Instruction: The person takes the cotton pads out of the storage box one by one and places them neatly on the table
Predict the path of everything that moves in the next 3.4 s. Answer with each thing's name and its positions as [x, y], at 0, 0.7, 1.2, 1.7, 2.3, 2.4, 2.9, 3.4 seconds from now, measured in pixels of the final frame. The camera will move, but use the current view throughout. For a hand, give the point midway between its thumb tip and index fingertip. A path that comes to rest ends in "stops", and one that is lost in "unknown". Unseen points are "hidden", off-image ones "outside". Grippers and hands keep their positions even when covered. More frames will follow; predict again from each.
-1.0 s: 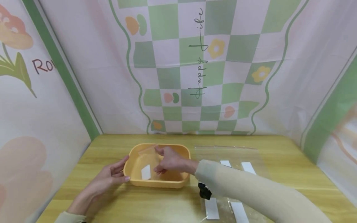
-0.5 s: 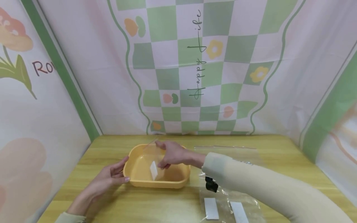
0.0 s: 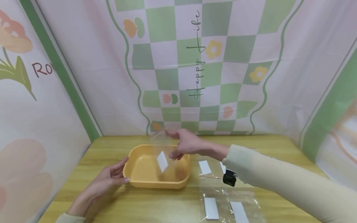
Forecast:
clear zip bag with white cotton pad: [164, 155] [186, 158] [214, 165] [244, 183] [263, 203] [266, 203] [268, 202] [271, 203]
right hand: [175, 144] [201, 146] [230, 154] [261, 171] [281, 190] [284, 192] stops

